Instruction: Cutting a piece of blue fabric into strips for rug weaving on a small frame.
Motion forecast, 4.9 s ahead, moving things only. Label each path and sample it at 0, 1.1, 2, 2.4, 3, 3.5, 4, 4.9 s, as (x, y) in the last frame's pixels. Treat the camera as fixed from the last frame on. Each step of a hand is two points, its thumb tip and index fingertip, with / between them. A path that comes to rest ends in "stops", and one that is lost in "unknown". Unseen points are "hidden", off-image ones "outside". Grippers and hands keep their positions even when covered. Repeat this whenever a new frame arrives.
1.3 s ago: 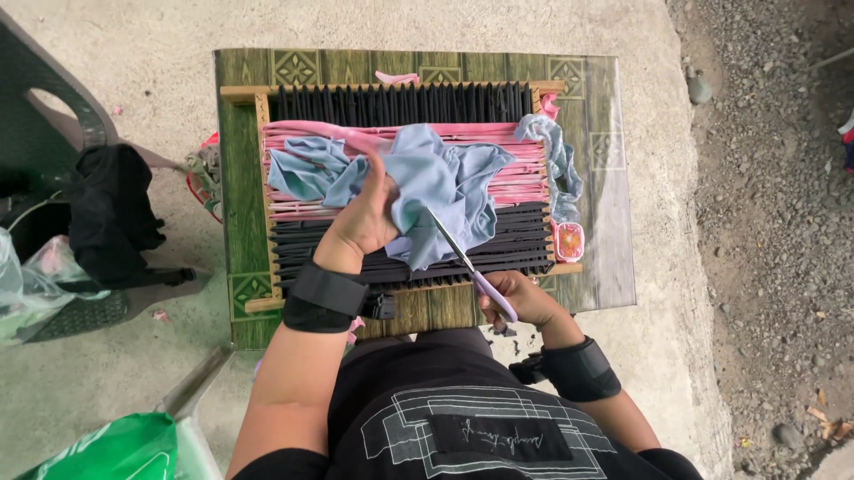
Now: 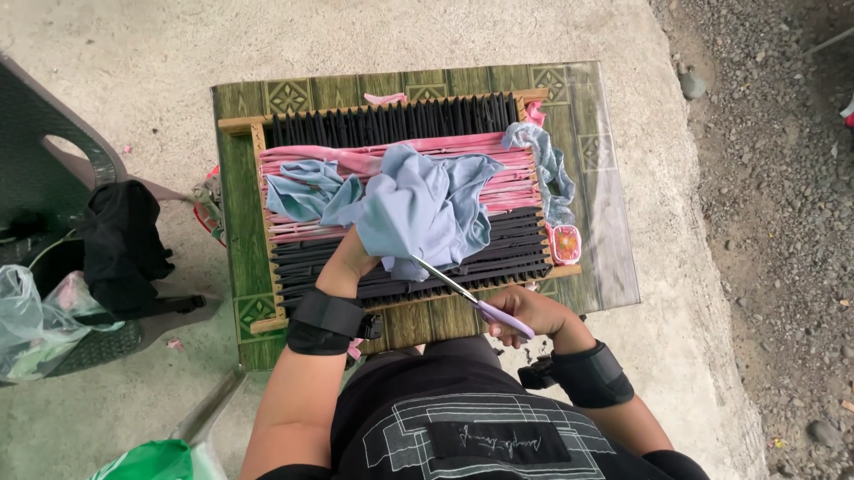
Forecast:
light blue fabric piece: (420, 207) (424, 203) (426, 206) (430, 206) (398, 190) (395, 234) (415, 195) (411, 199)
purple-handled scissors: (474, 301) (472, 273) (464, 259) (459, 257) (477, 288) (480, 199) (629, 159) (472, 283)
left hand: (403, 210)/(414, 193) (396, 184)/(437, 182) (411, 193)/(452, 198) (417, 198)/(456, 203) (320, 142)/(365, 124) (347, 153)/(408, 140) (366, 180)/(404, 171) (418, 223)/(422, 191)
right hand: (489, 333)/(498, 329) (485, 308)/(476, 301) (482, 293)/(470, 297) (468, 289)/(465, 292) (493, 332)/(488, 319) (464, 254)/(448, 236) (537, 192)/(548, 183) (488, 320)/(478, 316)

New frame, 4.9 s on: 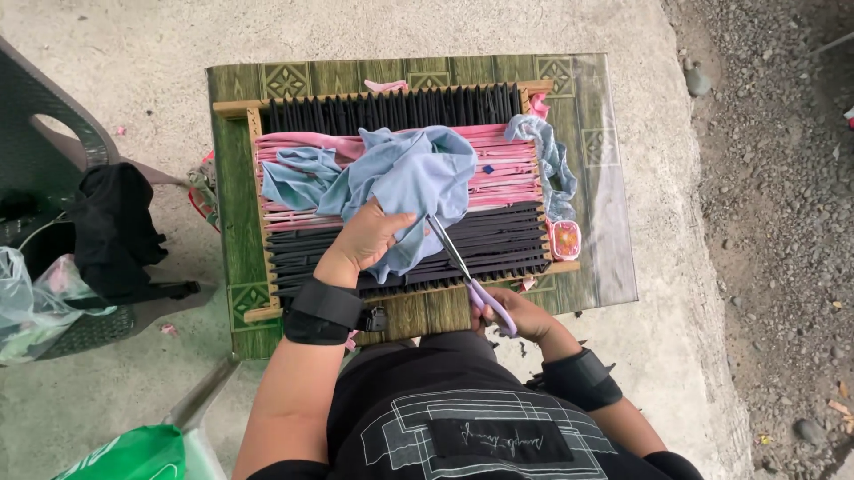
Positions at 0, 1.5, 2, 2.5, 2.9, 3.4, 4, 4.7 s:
purple-handled scissors: (468, 277) (447, 247) (467, 253) (462, 302) (463, 284) (448, 268) (452, 255) (449, 254)
left hand: (414, 216)/(419, 182) (424, 247)/(429, 199) (383, 209)/(383, 169) (406, 168)/(426, 151) (328, 168)/(394, 145) (345, 175)/(399, 149) (368, 202)/(385, 156) (406, 225)/(408, 170)
right hand: (484, 314)/(474, 310) (469, 276)/(458, 289) (476, 288)/(474, 296) (480, 335)/(485, 329) (474, 320)/(481, 315) (466, 304)/(456, 302) (469, 295)/(458, 290) (459, 288)/(459, 293)

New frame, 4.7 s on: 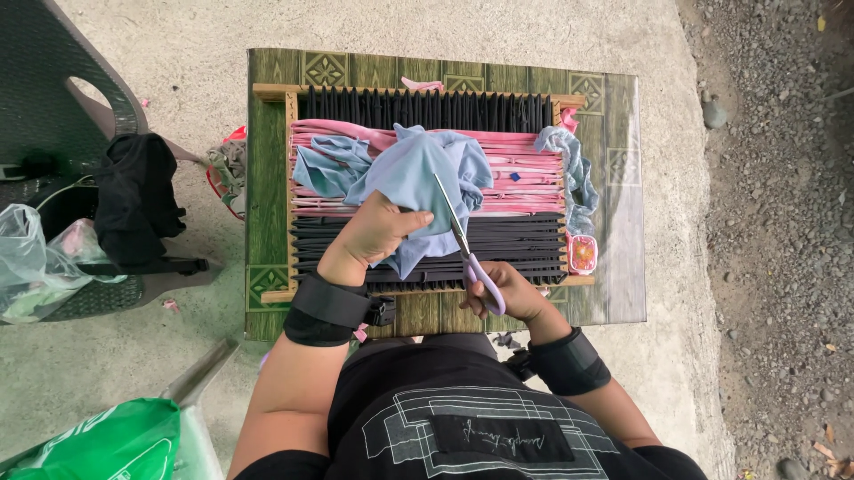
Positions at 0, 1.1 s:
left hand: (429, 217)/(436, 163) (363, 147)/(391, 162)

